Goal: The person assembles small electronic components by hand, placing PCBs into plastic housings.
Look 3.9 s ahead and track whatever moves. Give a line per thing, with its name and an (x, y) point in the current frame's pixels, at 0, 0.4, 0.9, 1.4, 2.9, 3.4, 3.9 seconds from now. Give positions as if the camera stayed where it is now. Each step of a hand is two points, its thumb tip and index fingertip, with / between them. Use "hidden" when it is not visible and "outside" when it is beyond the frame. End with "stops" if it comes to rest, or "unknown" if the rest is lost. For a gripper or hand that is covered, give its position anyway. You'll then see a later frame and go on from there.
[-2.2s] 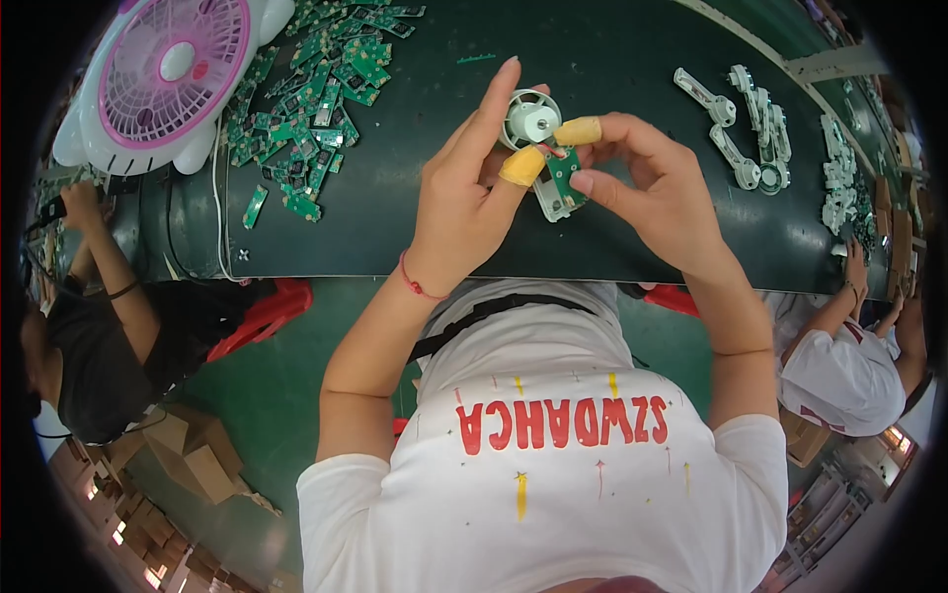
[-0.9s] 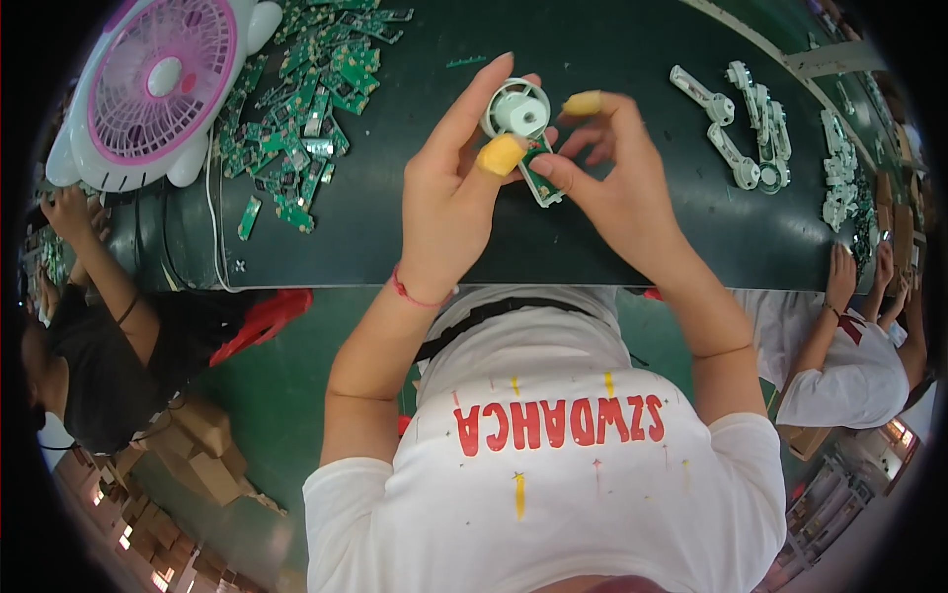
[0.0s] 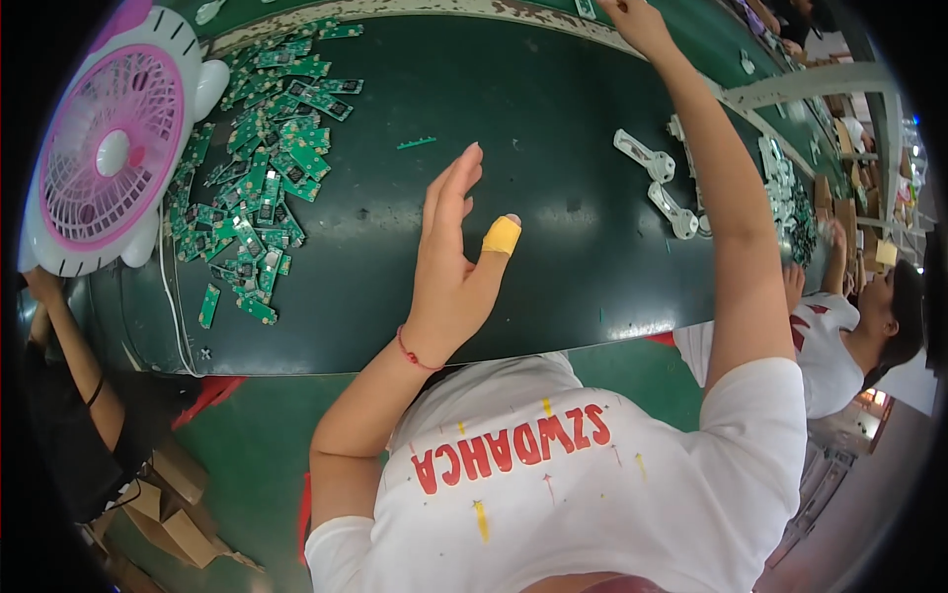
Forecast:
white plastic fan housing: (646, 156) (606, 159) (554, 205) (484, 269) (516, 323) (561, 357) (566, 378)
green circuit board: hidden hidden hidden hidden (363, 183) (516, 269) (523, 282)
left hand: (508, 231)/(487, 152) (526, 250)/(538, 202) (478, 263)/(493, 225) (461, 272)/(490, 217) (350, 207)/(351, 183) (485, 281)/(527, 252) (471, 293)/(532, 260)
right hand: (611, 6)/(620, 15) (622, 171)/(619, 156) (515, 269)/(496, 256) (510, 270)/(490, 257) (514, 279)/(505, 283) (538, 275)/(526, 298) (541, 290)/(526, 317)

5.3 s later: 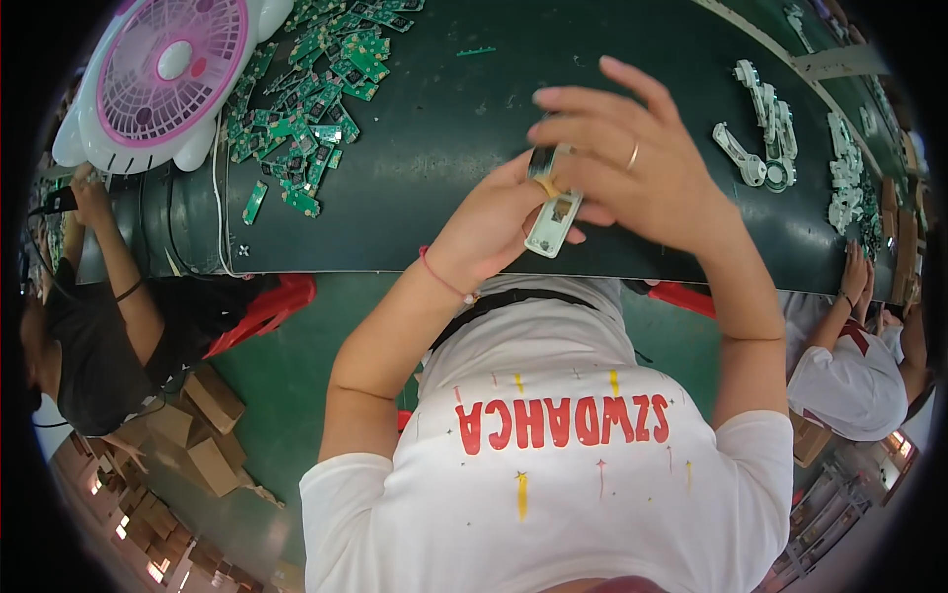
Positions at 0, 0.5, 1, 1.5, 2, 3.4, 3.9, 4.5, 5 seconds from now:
white plastic fan housing: (555, 216) (531, 142) (538, 123) (540, 114) (534, 82) outside hidden hidden hidden
green circuit board: (542, 160) (587, 167) (545, 168) (550, 155) (550, 123) outside hidden hidden hidden
white plastic fan housing: hidden hidden hidden hidden hidden outside (613, 113) (561, 161) (569, 164)
left hand: (557, 159)/(586, 156) (537, 134)/(508, 72) (521, 107)/(512, 52) (525, 103)/(506, 46) (546, 100)/(475, 35) (596, 180)/(613, 144) (598, 167)/(567, 59) (571, 210)/(517, 109) (570, 204)/(523, 98)
right hand: (584, 181)/(575, 175) (596, 175)/(580, 121) (549, 170)/(559, 131) (544, 146)/(581, 106) (540, 102)/(541, 116) outside (618, 108)/(611, 66) (570, 174)/(568, 141) (575, 185)/(575, 143)

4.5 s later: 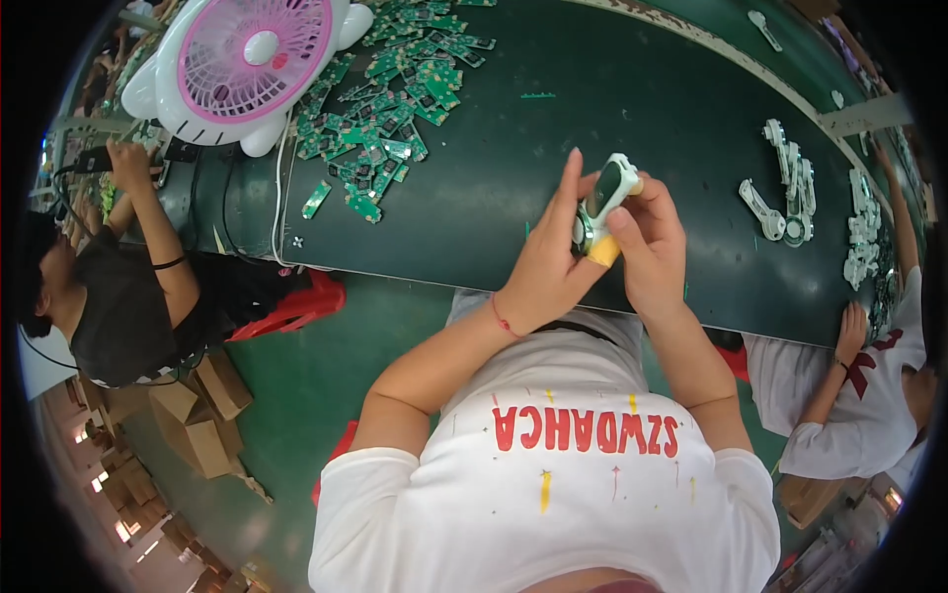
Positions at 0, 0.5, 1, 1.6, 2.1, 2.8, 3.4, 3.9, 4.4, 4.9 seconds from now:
white plastic fan housing: (604, 200) (615, 197) (632, 212) (635, 214) (628, 219) (604, 229) (644, 240) (652, 245) (616, 243) (630, 217)
green circuit board: hidden hidden hidden (440, 85) (486, 124) (580, 176) (633, 188) (639, 185) (644, 182) (657, 172)
left hand: (606, 246)/(569, 152) (606, 241)/(575, 143) (437, 105)/(481, 77) (414, 118)/(434, 96) (451, 115)/(469, 102) (587, 200)/(589, 155) (576, 211)/(639, 169) (594, 221)/(654, 175) (601, 212)/(637, 231) (606, 200)/(623, 159)
right hand: (610, 214)/(610, 184) (613, 223)/(616, 187) (642, 189)/(629, 187) (622, 202)/(615, 197) (616, 195)/(606, 200) (606, 215)/(604, 206) (619, 216)/(609, 221) (633, 221)/(614, 218) (629, 225)/(635, 221) (659, 207)/(648, 187)

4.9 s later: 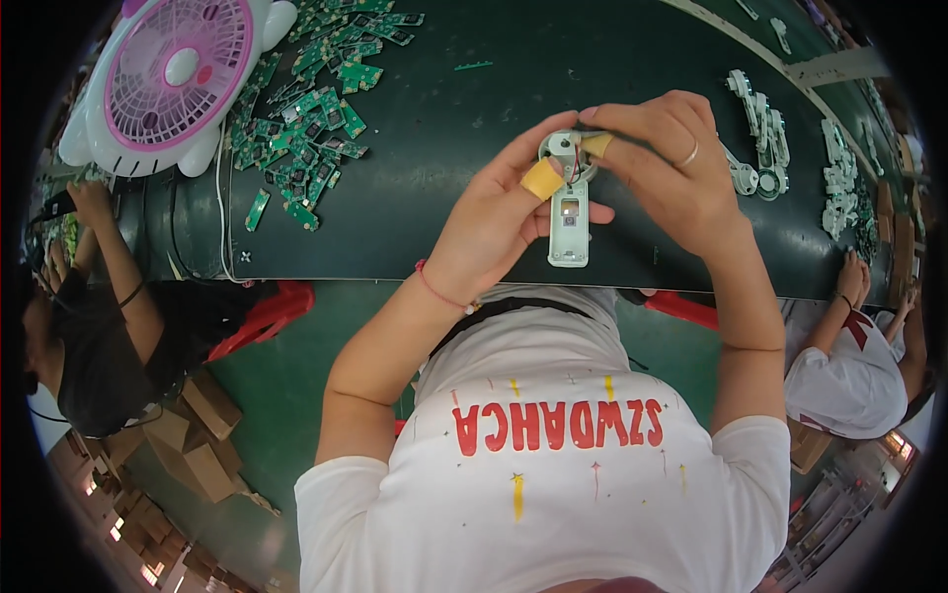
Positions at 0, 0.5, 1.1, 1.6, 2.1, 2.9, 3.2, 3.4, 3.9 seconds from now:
white plastic fan housing: (569, 200) (547, 146) (553, 144) (547, 158) (554, 143) outside outside outside hidden
green circuit board: (595, 139) (583, 194) (566, 176) (556, 191) (563, 178) outside outside outside hidden
white plastic fan housing: (738, 172) (738, 172) (738, 172) (738, 172) (738, 172) (738, 172) (738, 172) (738, 172) (621, 119)
left hand: (557, 171)/(574, 124) (548, 157)/(535, 77) (549, 156)/(534, 67) (532, 149)/(529, 73) (532, 145)/(531, 78) (541, 134)/(503, 60) (559, 145)/(545, 72) (552, 157)/(556, 91) (565, 177)/(594, 128)
right hand: (618, 173)/(602, 153) (591, 191)/(581, 152) (573, 182)/(574, 143) (560, 182)/(567, 149) (556, 180)/(570, 144) outside outside (677, 20)/(696, 28) (620, 189)/(628, 171)

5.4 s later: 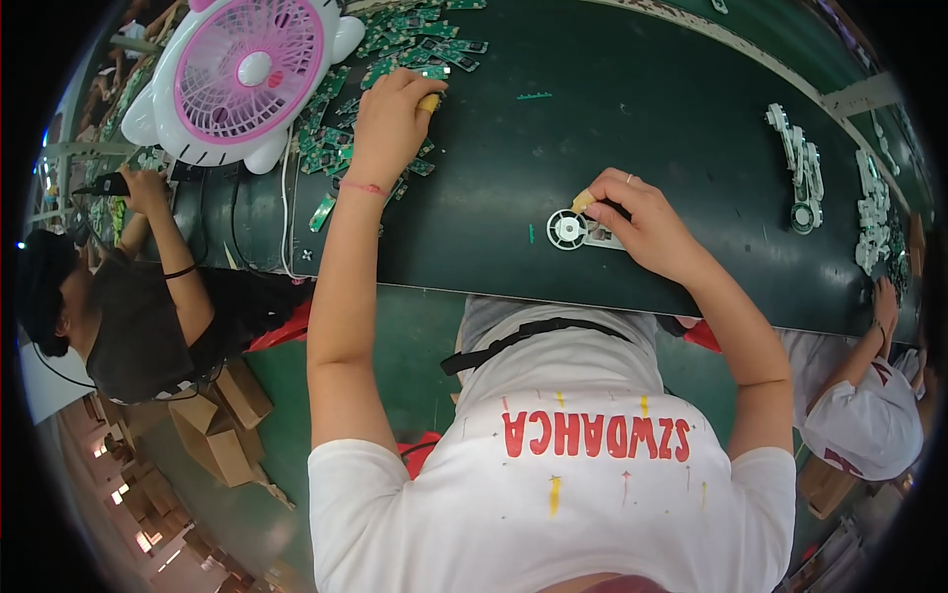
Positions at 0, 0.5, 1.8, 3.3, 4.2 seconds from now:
white plastic fan housing: (584, 231) (596, 252) (614, 281) (574, 200) (595, 176)
green circuit board: (432, 73) (605, 188) (606, 226) (620, 196) (603, 203)
left hand: (427, 103)/(444, 84) (576, 203)/(612, 155) (587, 233)/(634, 164) (576, 195)/(563, 128) (578, 165)/(575, 109)
right hand: (591, 209)/(586, 197) (611, 219)/(608, 222) (611, 253)/(610, 254) (631, 196)/(624, 164) (600, 202)/(616, 174)

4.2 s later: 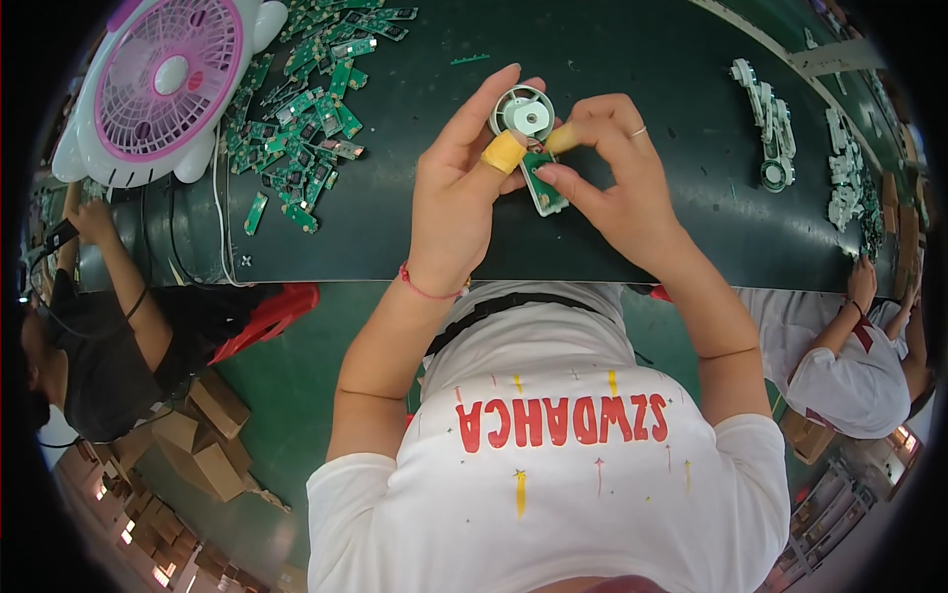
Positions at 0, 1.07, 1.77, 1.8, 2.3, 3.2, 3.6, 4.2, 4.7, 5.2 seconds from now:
white plastic fan housing: (533, 147) outside outside outside outside outside hidden hidden hidden hidden
green circuit board: (545, 181) outside outside outside outside outside hidden hidden hidden hidden
white plastic fan housing: hidden hidden (602, 119) (596, 121) (614, 183) (544, 210) (584, 204) (572, 182) (570, 190) (563, 193)
green circuit board: hidden hidden hidden hidden hidden hidden (391, 8) (580, 133) (568, 145) (573, 150)
left hand: (519, 132)/(513, 69) (548, 129)/(518, 54) (591, 178)/(588, 152) (587, 179)/(584, 156) (581, 224)/(580, 206) (360, 41)/(379, 21) (382, 23)/(387, 7) (532, 153)/(593, 106) (524, 162)/(591, 113) (513, 176)/(587, 119)
right hand: (548, 171)/(564, 138) outside (610, 68)/(592, 63) (608, 74)/(592, 68) (646, 164)/(622, 141) (539, 183)/(546, 175) (580, 170)/(579, 168) (585, 141)/(572, 144) (588, 153)/(598, 138) (589, 159)/(609, 151)

